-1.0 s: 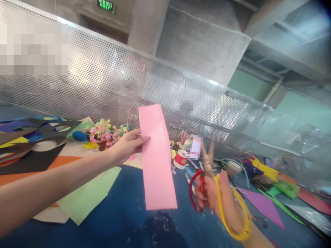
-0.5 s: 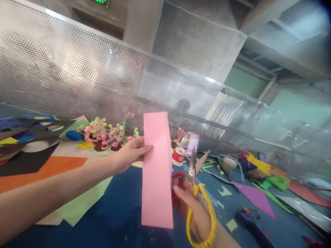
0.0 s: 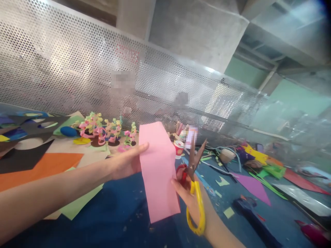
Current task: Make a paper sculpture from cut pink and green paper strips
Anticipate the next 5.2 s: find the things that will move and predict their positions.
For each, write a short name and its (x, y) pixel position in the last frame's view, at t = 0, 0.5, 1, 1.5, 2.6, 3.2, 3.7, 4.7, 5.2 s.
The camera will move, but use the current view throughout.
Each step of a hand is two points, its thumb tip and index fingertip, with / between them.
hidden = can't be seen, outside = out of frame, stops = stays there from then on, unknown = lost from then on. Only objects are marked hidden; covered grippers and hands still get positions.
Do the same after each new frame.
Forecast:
wide pink paper sheet: (158, 172) (151, 153) (147, 147) (135, 130) (140, 137) (141, 138) (141, 137) (139, 137) (133, 129)
red and yellow scissors: (191, 178) (189, 179) (185, 179) (175, 188) hidden (175, 188) (176, 189) (175, 188) (164, 171)
left hand: (151, 146)/(162, 148) (154, 147)/(157, 142) (147, 136)/(151, 137) (133, 119)/(135, 118) (139, 125)/(142, 126) (140, 125)/(143, 126) (140, 125)/(143, 124) (139, 131)/(143, 128) (133, 126)/(136, 125)
right hand: (173, 178)/(175, 176) (172, 182)/(175, 179) (174, 176)/(170, 175) (174, 195)/(169, 187) unknown

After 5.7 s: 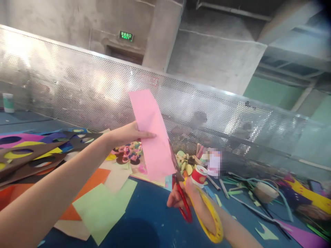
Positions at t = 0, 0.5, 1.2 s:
red and yellow scissors: (182, 183) (178, 176) (176, 180)

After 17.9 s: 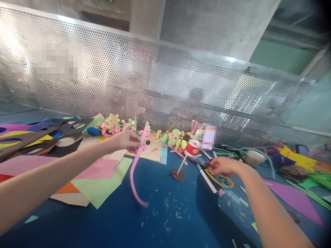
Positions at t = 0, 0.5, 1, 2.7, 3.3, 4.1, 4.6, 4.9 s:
narrow pink paper strip: (132, 172) (184, 165) (200, 181) (198, 236) (190, 235) (183, 229) stops
dark blue glue gun: hidden hidden hidden hidden (297, 209) (208, 196) stops
green paper stem on brown round base: (179, 173) (179, 173) (181, 171) (173, 178) stops
left hand: (144, 146)/(142, 149) (181, 145)/(180, 146) (185, 171)/(184, 171) (180, 185)/(182, 186) (179, 184)/(179, 186) (178, 184)/(177, 182) stops
right hand: (210, 169)/(212, 169) (181, 152)/(176, 145) (200, 162)/(198, 164) (249, 202)/(252, 206) (289, 213)/(285, 221) (199, 204)/(204, 221) (199, 201)/(199, 209) (200, 201)/(200, 211)

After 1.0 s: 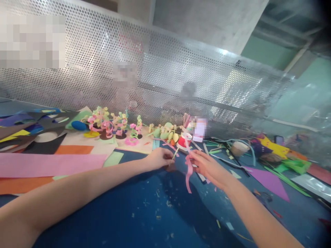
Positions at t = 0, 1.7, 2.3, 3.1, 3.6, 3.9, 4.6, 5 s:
narrow pink paper strip: (189, 171) (186, 221) (179, 221) (172, 216) stops
dark blue glue gun: hidden hidden (271, 189) (196, 184) stops
green paper stem on brown round base: (172, 163) (164, 170) stops
left hand: (175, 162)/(174, 162) (170, 176)/(172, 176) (168, 175)/(169, 177) (168, 175)/(167, 173) (167, 175)/(166, 173) (168, 176)/(167, 173) stops
right hand: (189, 153)/(188, 155) (231, 187)/(234, 190) (264, 193)/(261, 200) (187, 192)/(191, 207) (187, 189)/(187, 196) (187, 189)/(188, 198) (188, 191)/(193, 207) (188, 190)/(193, 206)

